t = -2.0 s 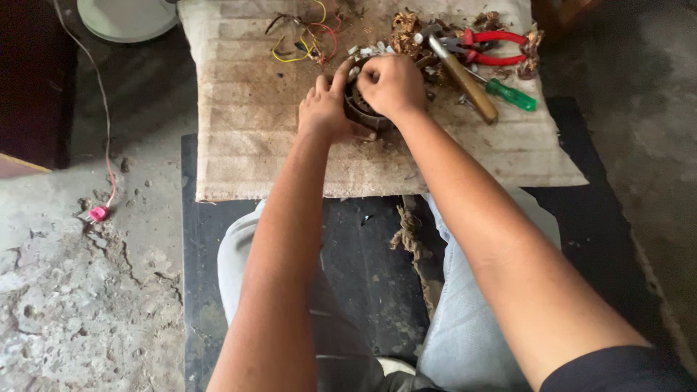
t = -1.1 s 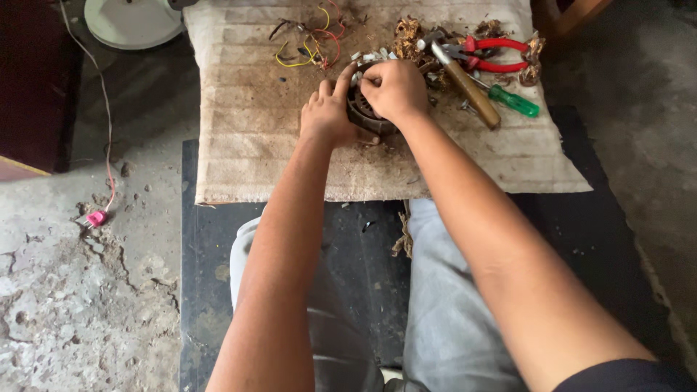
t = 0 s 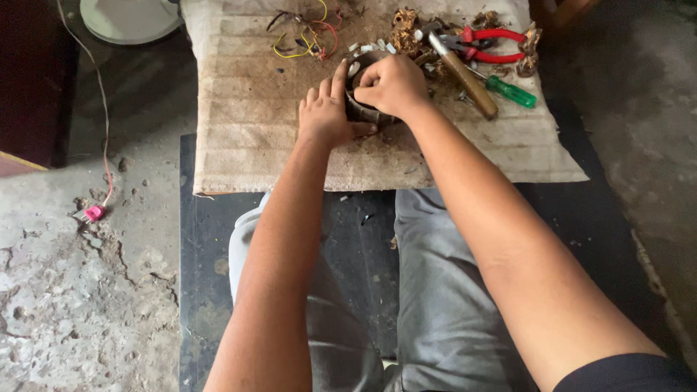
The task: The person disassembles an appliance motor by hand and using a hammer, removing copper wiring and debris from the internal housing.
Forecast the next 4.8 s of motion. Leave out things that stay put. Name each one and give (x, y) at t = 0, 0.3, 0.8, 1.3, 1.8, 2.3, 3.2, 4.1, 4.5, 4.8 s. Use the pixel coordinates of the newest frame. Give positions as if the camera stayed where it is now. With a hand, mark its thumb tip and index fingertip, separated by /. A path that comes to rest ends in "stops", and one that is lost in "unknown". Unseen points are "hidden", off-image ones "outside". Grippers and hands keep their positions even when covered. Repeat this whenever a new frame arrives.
round metal motor housing with stator: (370, 100) (370, 99) (369, 98) (371, 97) (373, 94) (372, 90) (371, 89) (369, 84) stops
flat rusty metal blade: hidden hidden hidden hidden (375, 99) (395, 102) hidden hidden hidden hidden
left hand: (371, 134)/(340, 57) (373, 133)/(338, 57) (374, 132)/(339, 59) (373, 132)/(340, 59) (373, 133)/(339, 60) (374, 133)/(338, 61) (374, 133)/(335, 60) (375, 125)/(344, 82) (383, 128)/(340, 42) (389, 119)/(336, 49)
right hand: (359, 93)/(363, 87) (359, 92)/(364, 88) (357, 77)/(360, 75) (358, 87)/(365, 88) (361, 75)/(369, 85) (376, 99)/(376, 96) (382, 100)/(384, 102) (387, 86)/(387, 79) (394, 87)/(399, 77) (388, 74)/(388, 68)

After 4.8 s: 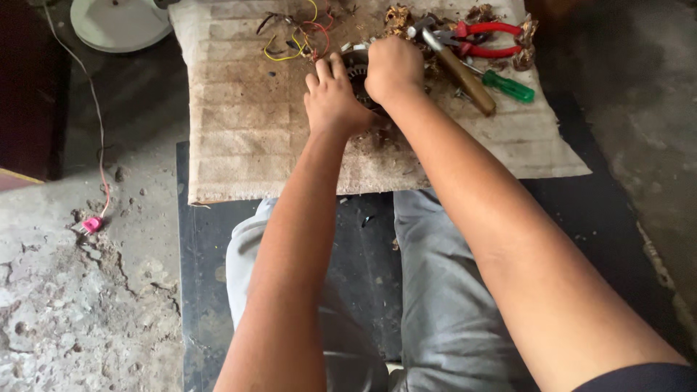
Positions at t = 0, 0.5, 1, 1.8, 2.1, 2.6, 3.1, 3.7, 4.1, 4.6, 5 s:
left hand: (384, 122)/(328, 53) (385, 119)/(329, 49) (382, 123)/(325, 51) (362, 102)/(326, 58) (358, 105)/(325, 55) (359, 114)/(327, 61) (360, 106)/(329, 56) (364, 111)/(327, 63) (363, 115)/(329, 64) (366, 117)/(327, 61) (368, 120)/(344, 71)
right hand: (383, 76)/(382, 69) (378, 64)/(377, 59) (379, 64)/(377, 59) (357, 95)/(375, 74) (359, 104)/(373, 86) (360, 113)/(376, 90) (359, 107)/(375, 81) (364, 111)/(380, 89) (369, 114)/(381, 94) (375, 109)/(376, 101) (370, 105)/(373, 95)

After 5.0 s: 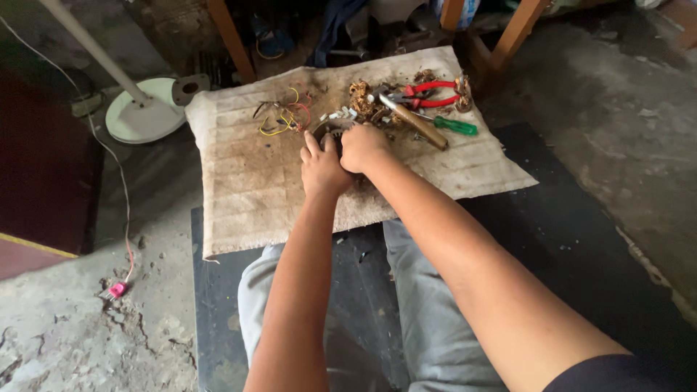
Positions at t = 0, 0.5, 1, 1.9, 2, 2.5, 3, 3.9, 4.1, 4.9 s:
wooden-handled hammer: (412, 119) (412, 119) (412, 119) (412, 119) (412, 119) (412, 119) (402, 111) (373, 126) (373, 94) (389, 117)
flat rusty metal blade: hidden hidden hidden (339, 126) (338, 124) (307, 144) hidden hidden hidden hidden
left hand: (351, 168)/(328, 132) (355, 177)/(342, 138) (351, 180)/(347, 145) (348, 182)/(339, 139) (346, 179)/(337, 135) (347, 180)/(331, 137) (336, 175)/(294, 124) (337, 169)/(318, 149) (338, 169)/(320, 151) (337, 170)/(326, 152)
right hand: (351, 155)/(354, 148) (350, 147)/(349, 137) (349, 151)/(337, 141) (346, 136)/(349, 126) (342, 127)/(347, 117) (345, 103)/(353, 90) (414, 127)/(417, 115) (382, 142)/(381, 126) (374, 114)/(374, 96) (399, 137)/(407, 128)

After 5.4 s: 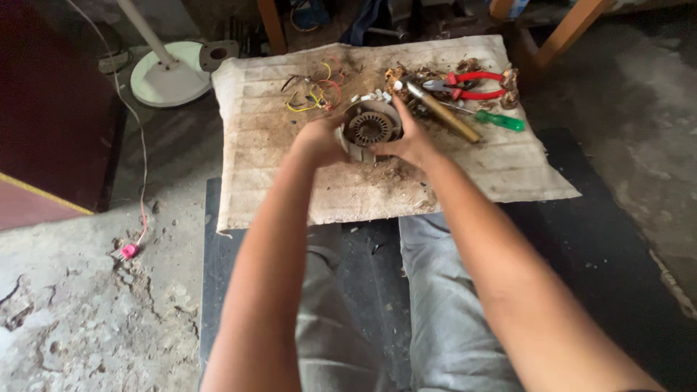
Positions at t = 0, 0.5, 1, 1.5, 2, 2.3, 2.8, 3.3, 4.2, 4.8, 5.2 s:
flat rusty metal blade: hidden (319, 121) (343, 114) (369, 99) (395, 131) (391, 128) (394, 132) (393, 126) (404, 120) (392, 126) (380, 136)
left hand: (353, 164)/(352, 112) (319, 145)/(318, 119) (339, 127)/(346, 121) (353, 107)/(359, 99) (381, 134)/(380, 123) (373, 136)/(374, 123) (388, 144)/(383, 137) (373, 151)/(375, 142) (361, 150)/(370, 152) (377, 141)/(374, 138) (369, 134)/(372, 130)
right hand: (367, 154)/(392, 95) (376, 160)/(394, 103) (375, 160)/(388, 110) (375, 158)/(383, 119) (388, 146)/(388, 121) (392, 132)/(395, 127) (395, 133)/(397, 132) (399, 123)/(396, 121) (416, 114)/(400, 120) (396, 138)/(391, 121) (376, 141)/(385, 131)

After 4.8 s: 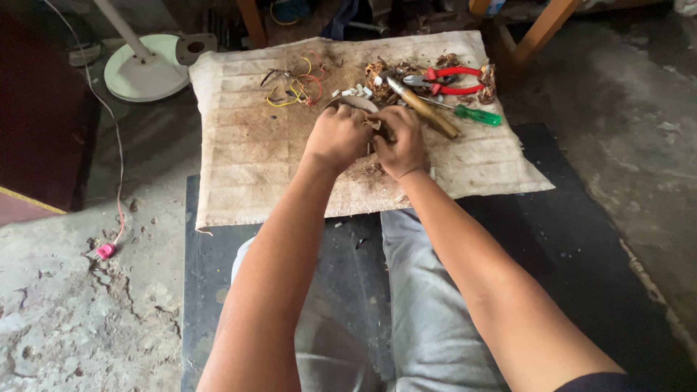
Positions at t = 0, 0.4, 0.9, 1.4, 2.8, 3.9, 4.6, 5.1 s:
flat rusty metal blade: (375, 124) (363, 134) (374, 114) (374, 113) (368, 121) (357, 130) (354, 132) (364, 129)
left hand: (361, 139)/(358, 136) (352, 132)/(355, 128) (377, 155)/(310, 106) (363, 161)/(323, 100) (362, 158)/(320, 100) stops
right hand: (379, 136)/(374, 119) (359, 139)/(368, 129) (389, 123)/(386, 114) (386, 121)/(389, 116) (378, 125)/(375, 119) (370, 132)/(364, 129) (368, 139)/(363, 138) (375, 128)/(373, 131)

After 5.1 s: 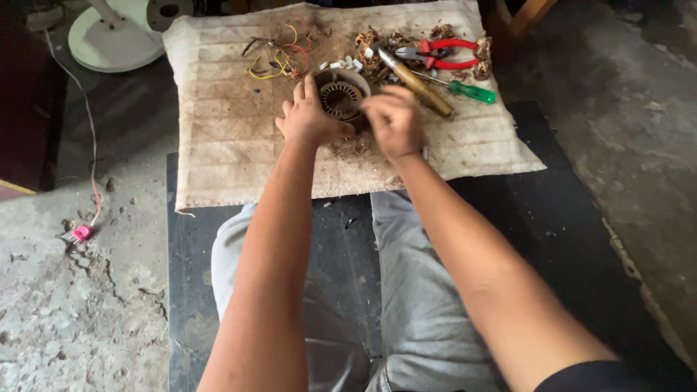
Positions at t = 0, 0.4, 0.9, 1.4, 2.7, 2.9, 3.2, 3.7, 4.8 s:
flat rusty metal blade: (355, 105) (340, 108) (343, 107) (360, 98) (380, 106) (381, 107) (379, 102) hidden hidden
left hand: (351, 137)/(303, 72) (352, 134)/(302, 72) (354, 133)/(303, 72) (351, 136)/(301, 73) (380, 107)/(359, 104) (378, 105)/(356, 103) (368, 103)/(356, 105) (370, 110)/(360, 109) (369, 110)/(360, 108)
right hand: (367, 103)/(364, 106) (360, 121)/(350, 114) (357, 114)/(350, 110) (375, 104)/(372, 98) (385, 98)/(389, 93) (392, 101)/(392, 95) (386, 101)/(391, 92) (412, 97)/(420, 82) (437, 80)/(439, 102)

